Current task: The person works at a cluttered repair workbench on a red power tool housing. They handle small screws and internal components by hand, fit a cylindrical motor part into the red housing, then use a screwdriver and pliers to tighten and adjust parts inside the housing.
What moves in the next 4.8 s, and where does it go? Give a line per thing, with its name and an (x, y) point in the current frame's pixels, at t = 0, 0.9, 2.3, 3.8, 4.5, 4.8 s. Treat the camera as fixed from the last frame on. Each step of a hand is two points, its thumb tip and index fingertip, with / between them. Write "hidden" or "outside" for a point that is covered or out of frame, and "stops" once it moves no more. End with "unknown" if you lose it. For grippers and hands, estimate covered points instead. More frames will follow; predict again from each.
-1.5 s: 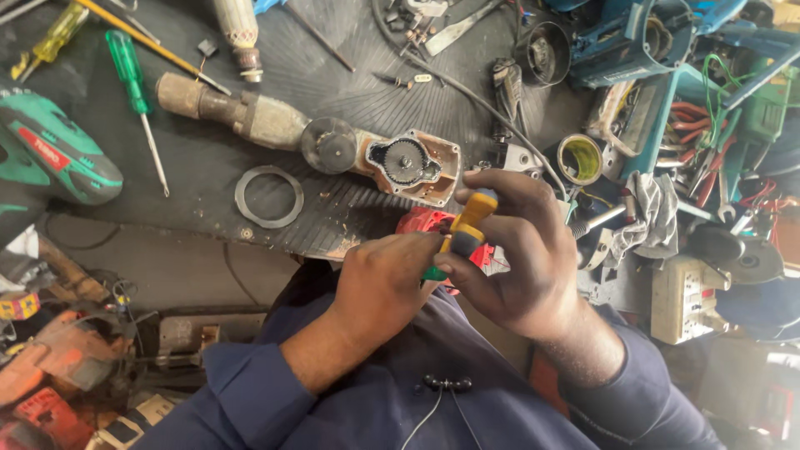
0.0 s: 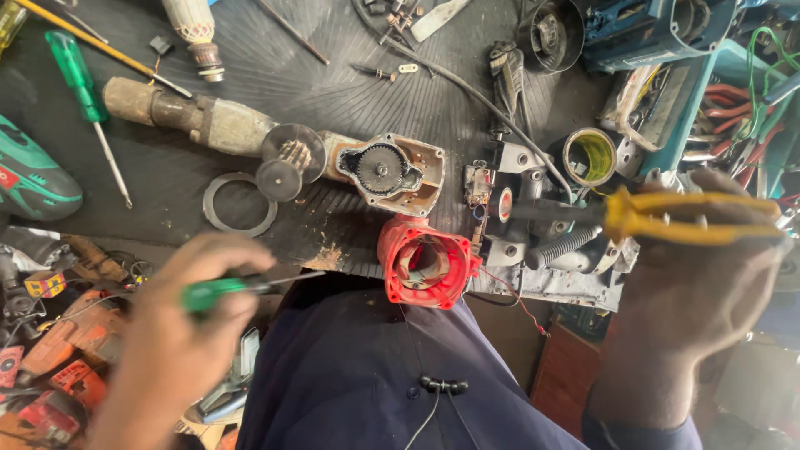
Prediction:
green-handled screwdriver: (231, 291) (410, 293) (465, 283) (443, 262) (436, 275) (449, 266)
yellow-handled long-nose pliers: (638, 215) (484, 151) stops
left hand: (256, 279)/(262, 258) (394, 287)/(419, 267) (448, 274)/(468, 254) (428, 268)/(441, 236) (426, 269)/(441, 241) (439, 266)/(446, 230)
right hand: (749, 257)/(701, 213) (491, 278)/(508, 232) (422, 311)/(456, 246) (422, 300)/(465, 238) stops

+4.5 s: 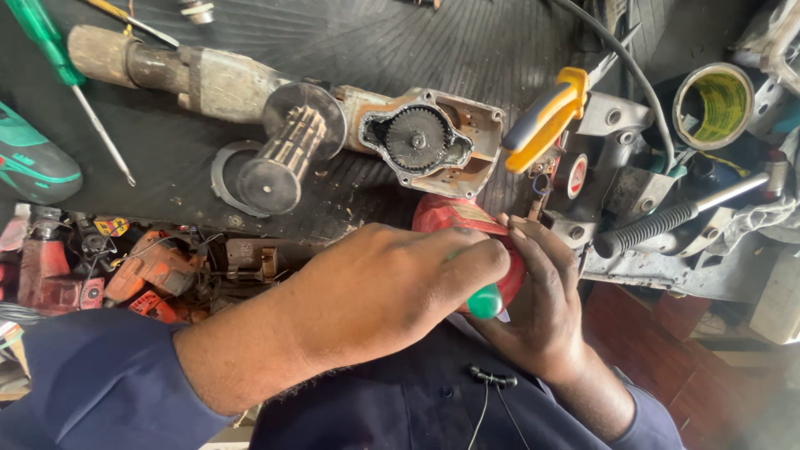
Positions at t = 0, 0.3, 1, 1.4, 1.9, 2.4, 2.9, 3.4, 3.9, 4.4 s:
green-handled screwdriver: (482, 297) (501, 283) (480, 307) (494, 314) (474, 297) (468, 300) (473, 319) (482, 325) (454, 290) (493, 293)
left hand: (469, 285)/(493, 254) (487, 280)/(500, 234) (463, 298)/(486, 269) (478, 311)/(497, 276) (458, 283)/(493, 255) (457, 290)/(489, 258) (445, 310)/(490, 276) (459, 310)/(502, 279) (440, 293)/(474, 257) (474, 287)/(502, 257)

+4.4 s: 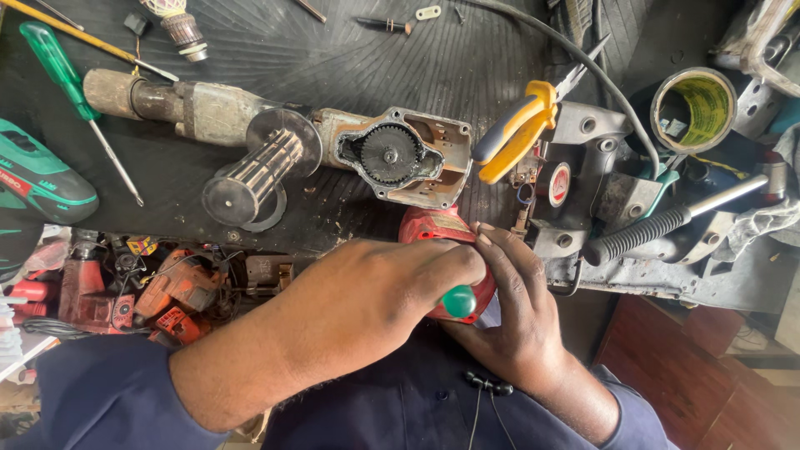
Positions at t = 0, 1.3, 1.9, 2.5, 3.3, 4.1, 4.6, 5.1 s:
green-handled screwdriver: (458, 299) (436, 343) (429, 322) (431, 284) (430, 291) (426, 291) (358, 378) (244, 359)
left hand: (441, 293)/(464, 263) (424, 325)/(465, 310) (414, 311)/(455, 278) (434, 293)/(444, 268) (434, 297)/(447, 263) (443, 300)/(440, 276) (401, 380)/(379, 346) (232, 360)/(223, 345)
right hand: (438, 313)/(484, 239) (449, 306)/(486, 241) (440, 313)/(485, 241) (450, 321)/(483, 234) (456, 325)/(482, 237) (457, 327)/(483, 236) (456, 325)/(485, 240) (521, 219)/(529, 148)

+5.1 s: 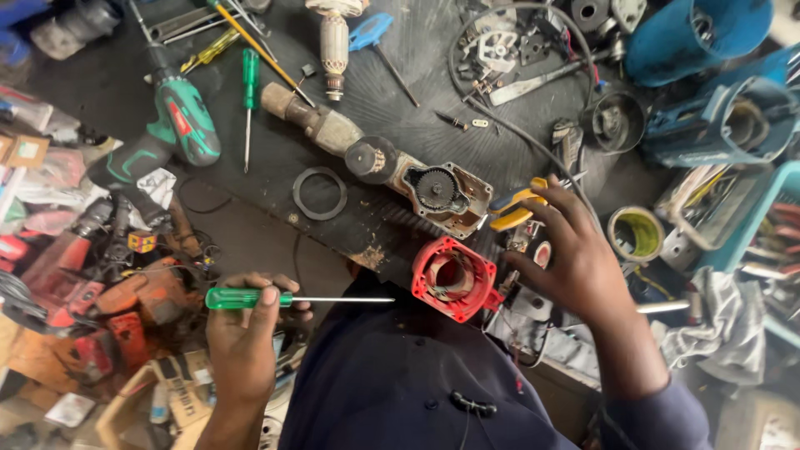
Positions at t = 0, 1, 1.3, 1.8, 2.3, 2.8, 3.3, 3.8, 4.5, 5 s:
green-handled screwdriver: (278, 299) (305, 322) (303, 301) (307, 297) (312, 293) (316, 360) (337, 397) (358, 398) (373, 381) (378, 375)
yellow-handled long-nose pliers: (528, 204) (494, 306) (479, 301) (472, 295) (462, 292) (478, 305) (486, 308) (487, 305) (489, 296) (512, 283)
left hand: (272, 294)/(266, 283) (314, 324)/(326, 314) (319, 301)/(327, 297) (324, 299)/(331, 296) (325, 292)/(334, 291) (303, 376)/(315, 357) (319, 408)/(332, 378) (346, 400)/(358, 377) (370, 394)/(375, 363) (370, 393)/(378, 361)
right hand: (514, 259)/(530, 205) (499, 351)/(510, 316) (472, 334)/(486, 311) (458, 320)/(474, 311) (448, 321)/(460, 299) (465, 352)/(474, 326) (474, 350)/(482, 326) (476, 345)/(484, 322) (477, 324)/(491, 311) (494, 308)/(510, 290)

